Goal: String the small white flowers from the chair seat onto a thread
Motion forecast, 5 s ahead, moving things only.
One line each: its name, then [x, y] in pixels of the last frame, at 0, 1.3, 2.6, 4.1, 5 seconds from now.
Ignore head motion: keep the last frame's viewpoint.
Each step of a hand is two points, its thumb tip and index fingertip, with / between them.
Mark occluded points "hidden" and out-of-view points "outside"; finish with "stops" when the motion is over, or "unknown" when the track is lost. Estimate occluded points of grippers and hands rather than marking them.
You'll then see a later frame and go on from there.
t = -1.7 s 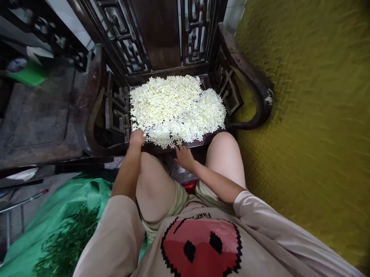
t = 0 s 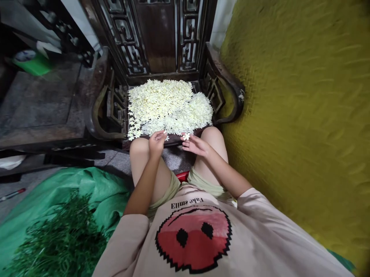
small cream-white flower: [186, 136] [181, 137] [180, 137] [177, 139] [177, 140]
small white flower: [166, 136] [178, 138] hidden hidden hidden
left hand: [167, 133]/[165, 132] [179, 139]/[178, 137] [178, 139]/[178, 140] [176, 139]/[176, 141] [176, 141]/[176, 142]
right hand: [188, 134]/[180, 135] [179, 134]/[179, 139] [179, 133]/[181, 141] stops

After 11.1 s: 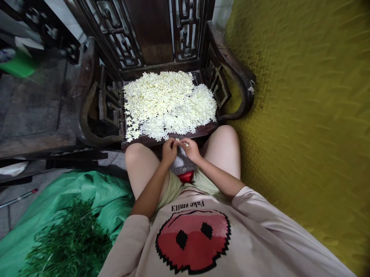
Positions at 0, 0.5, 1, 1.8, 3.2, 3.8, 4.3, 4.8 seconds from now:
left hand: [177, 141]/[176, 146] [177, 140]/[177, 147] [177, 139]/[176, 145] [181, 144]/[179, 142] [181, 143]/[180, 144] [178, 142]/[177, 144] [161, 136]/[161, 137] [168, 132]/[167, 131]

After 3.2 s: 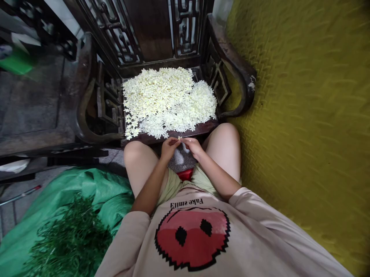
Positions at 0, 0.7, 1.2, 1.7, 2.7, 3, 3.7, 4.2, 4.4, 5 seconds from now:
small white flower: hidden [165, 135] [165, 137] [167, 133] [176, 137] hidden hidden hidden hidden hidden
left hand: [180, 141]/[179, 142] [177, 140]/[176, 142] [160, 134]/[160, 135] [167, 130]/[166, 129] [177, 136]/[176, 136] [177, 137]/[176, 137] [175, 139]/[175, 139] [174, 135]/[174, 137] [178, 135]/[177, 137] [178, 141]/[177, 141]

